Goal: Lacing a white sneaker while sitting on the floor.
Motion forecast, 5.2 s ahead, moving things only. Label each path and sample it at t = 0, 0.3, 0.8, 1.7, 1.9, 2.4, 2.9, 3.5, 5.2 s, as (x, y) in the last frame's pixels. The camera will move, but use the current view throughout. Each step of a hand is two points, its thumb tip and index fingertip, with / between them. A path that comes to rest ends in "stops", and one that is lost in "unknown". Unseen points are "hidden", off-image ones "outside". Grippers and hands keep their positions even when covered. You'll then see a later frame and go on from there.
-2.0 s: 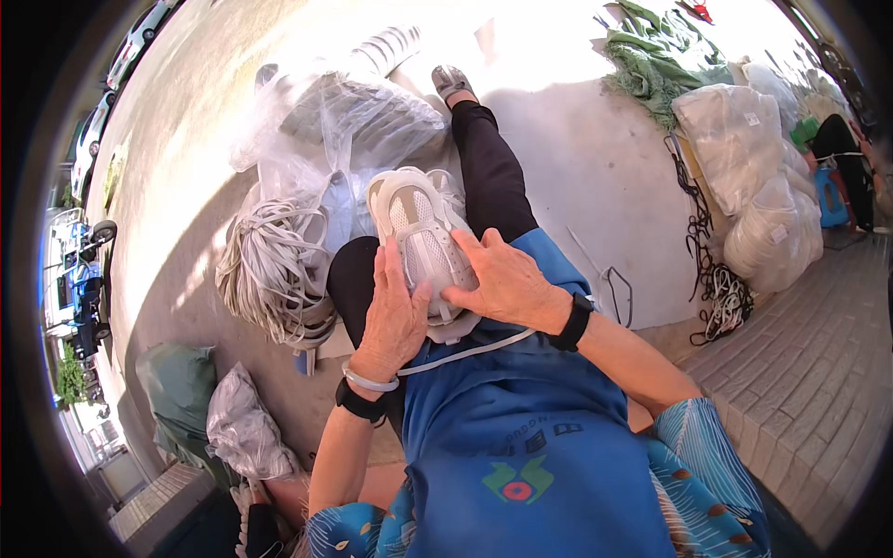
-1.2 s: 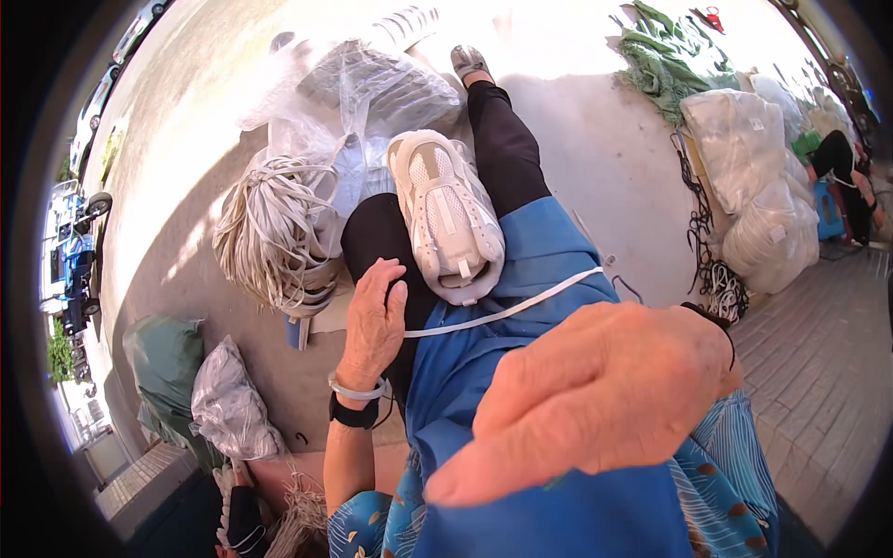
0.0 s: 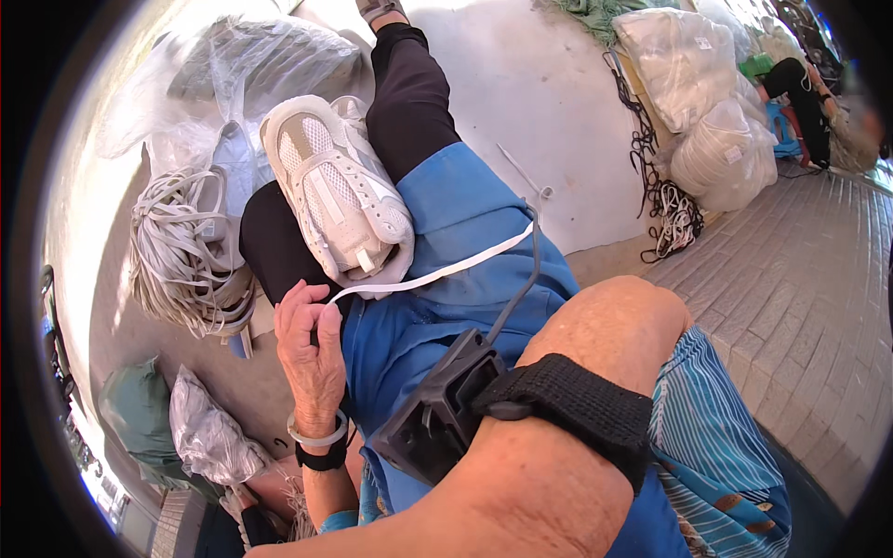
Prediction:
white sneaker: (336, 194) (336, 194) (336, 194) (336, 194) (336, 194) (336, 194) (336, 194) (336, 194) (344, 177)
flat white shoelace: (435, 275) (409, 277) (348, 319) (177, 369) (113, 427) (362, 472) (340, 348) (348, 350) (448, 264)
left hand: (330, 310)/(329, 316) (257, 328)/(279, 343) (163, 413)/(204, 433) (129, 479)/(156, 494) (126, 491)/(155, 505) (301, 324)/(299, 340) (448, 351)/(433, 353) (303, 323)/(315, 337) (368, 275)/(317, 204)
right hand: (413, 484)/(293, 446) (415, 485)/(286, 436) (386, 531)/(251, 489) outside outside (408, 472)/(368, 476) (494, 185)/(491, 163) (504, 213)/(493, 202) (459, 147)/(445, 160)

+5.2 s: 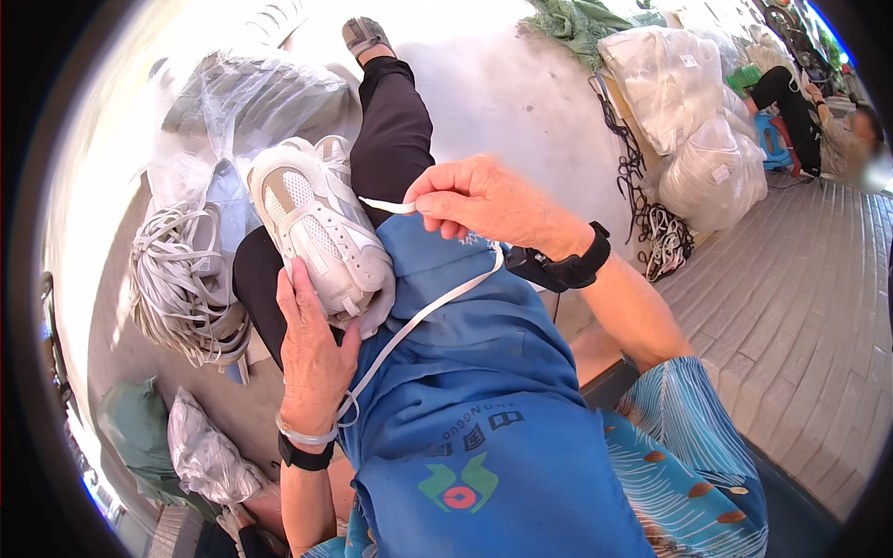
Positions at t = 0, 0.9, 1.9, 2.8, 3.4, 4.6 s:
flat white shoelace: (407, 328) (379, 338) (374, 340) (387, 322) (396, 311) (381, 357)
left hand: (349, 321)/(297, 258) (256, 308)/(274, 322) (276, 298)/(279, 321) (369, 264)/(358, 236) (399, 310)/(408, 304) (409, 373)/(415, 368)
right hand: (425, 203)/(414, 214) (479, 235)/(473, 243) (443, 222)/(445, 234) (419, 227)/(406, 222) (428, 222)/(411, 242) (505, 188)/(473, 206)

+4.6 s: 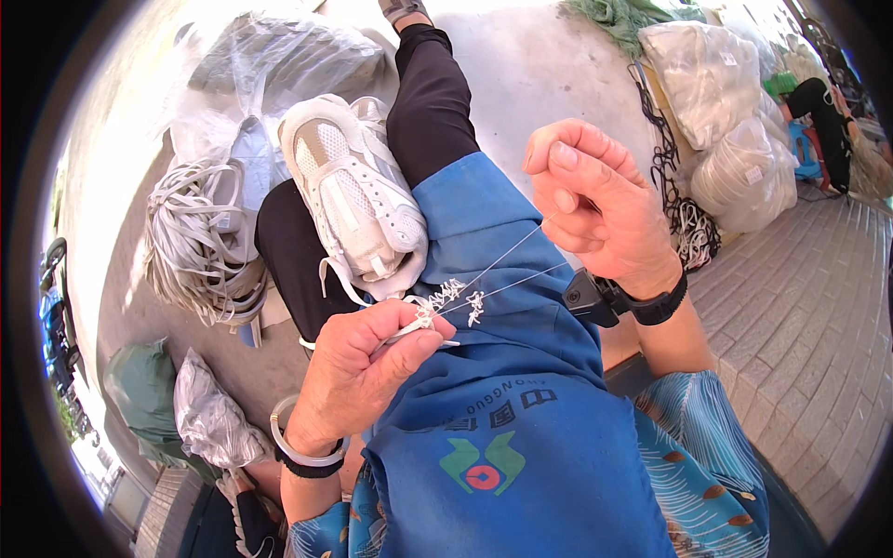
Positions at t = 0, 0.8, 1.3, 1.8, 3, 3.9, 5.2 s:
flat white shoelace: (410, 318) (381, 312) (388, 305) (370, 325) (362, 344) (342, 352) (355, 348)
left hand: (437, 339)/(443, 334) (382, 319)/(376, 303) (370, 301)/(369, 285) (384, 322)/(373, 300) (383, 352)/(374, 340) (388, 353)/(384, 339) (332, 347)/(330, 358)
right hand: (560, 147)/(525, 162) (741, 144)/(732, 138) (702, 152)/(701, 145) (422, 355)/(394, 328) (535, 182)/(520, 214) (418, 333)/(391, 327) (428, 347)/(413, 347)

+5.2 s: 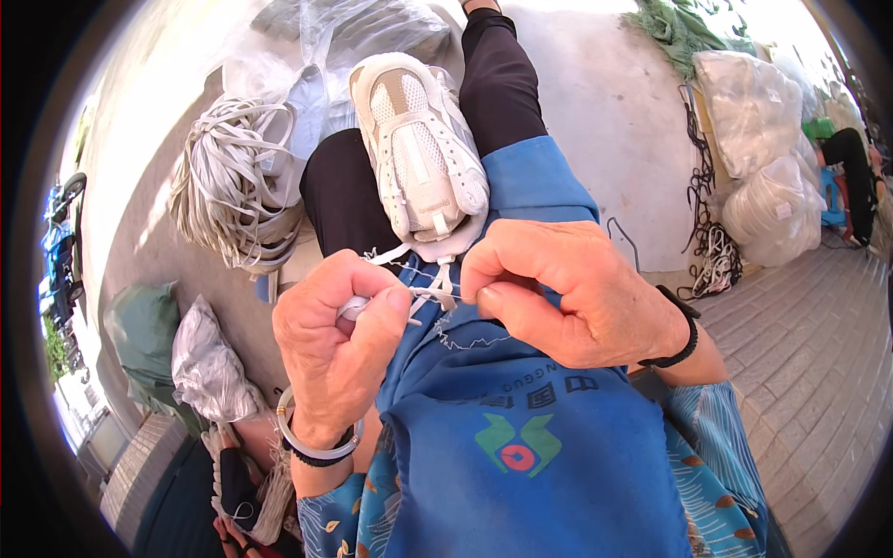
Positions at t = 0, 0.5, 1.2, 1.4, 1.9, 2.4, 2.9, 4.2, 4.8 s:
flat white shoelace: (424, 292) (377, 301) (373, 343) (382, 343) (411, 344) (400, 317) (407, 334) (406, 325) (423, 333)
left hand: (396, 288)/(390, 301) (320, 298)/(342, 298) (390, 343)/(382, 333) (398, 343)/(388, 330) (398, 340)/(392, 334) (413, 350)/(388, 323) (392, 362)/(392, 347) (408, 354)/(397, 339) (383, 333)/(376, 317)
right hand: (505, 300)/(491, 298) (481, 367)/(469, 345) (433, 338)/(407, 329) (437, 335)/(415, 331) (441, 343)/(427, 345) (428, 318)/(426, 324) (434, 337)/(437, 353) (439, 335)/(428, 330) (446, 323)/(451, 332)

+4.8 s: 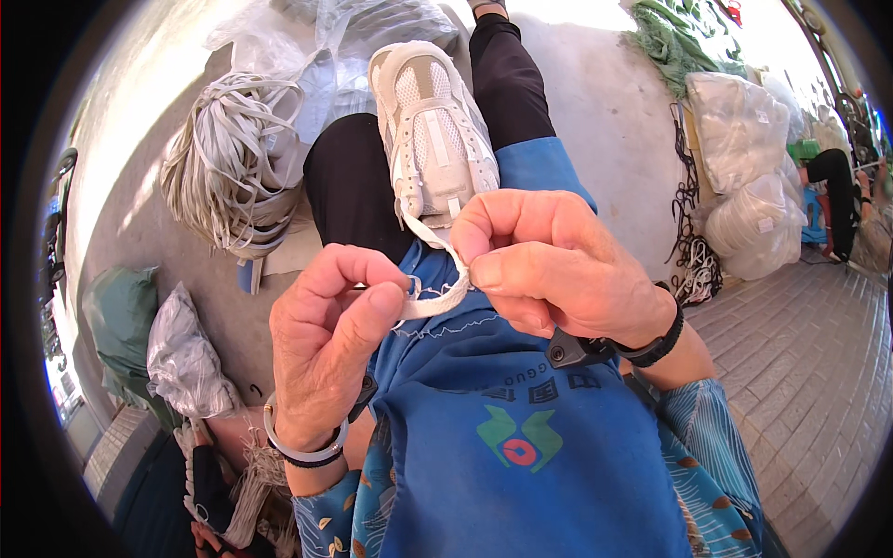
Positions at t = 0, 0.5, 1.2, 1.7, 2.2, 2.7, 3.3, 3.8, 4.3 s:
flat white shoelace: (449, 297) (426, 266) (414, 273) (427, 272) (414, 286) (418, 284) (404, 289) (414, 264) (393, 300)
left hand: (404, 298)/(394, 283) (421, 295)/(418, 290) (393, 279)/(405, 288) (427, 294)/(411, 282) (417, 302)/(409, 296) (415, 295)/(403, 294) (409, 291)/(403, 286) (400, 271)/(393, 270) (419, 285)/(415, 273)
right hand: (479, 283)/(481, 294) (454, 280)/(459, 274) (454, 281)/(440, 270) (462, 278)/(458, 280) (448, 302)/(419, 264) (464, 275)/(458, 279) (442, 313)/(407, 268) (455, 331)/(452, 325) (432, 290)/(435, 281)

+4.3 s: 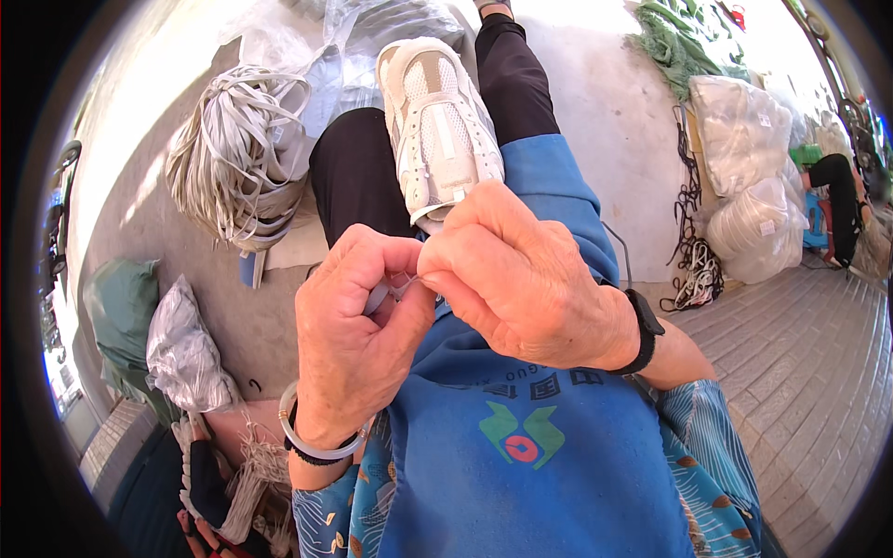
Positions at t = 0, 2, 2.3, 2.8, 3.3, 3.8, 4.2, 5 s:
flat white shoelace: (398, 286) (445, 254) (393, 262) (355, 271) (396, 263) (456, 289) (477, 306) (467, 279)
left hand: (423, 273)/(420, 261) (419, 268)/(421, 255) (361, 241)/(365, 227) (284, 228)/(305, 205) (352, 259)/(379, 241) (426, 314)/(423, 287) (428, 303)/(461, 310) (450, 321)/(458, 305)
right hand: (437, 277)/(440, 266) (567, 306)/(512, 283) (542, 336)/(512, 317) (807, 290)/(802, 285) (546, 269)/(531, 218) (494, 270)/(480, 252) (495, 275)/(481, 273) (535, 280)/(537, 271)

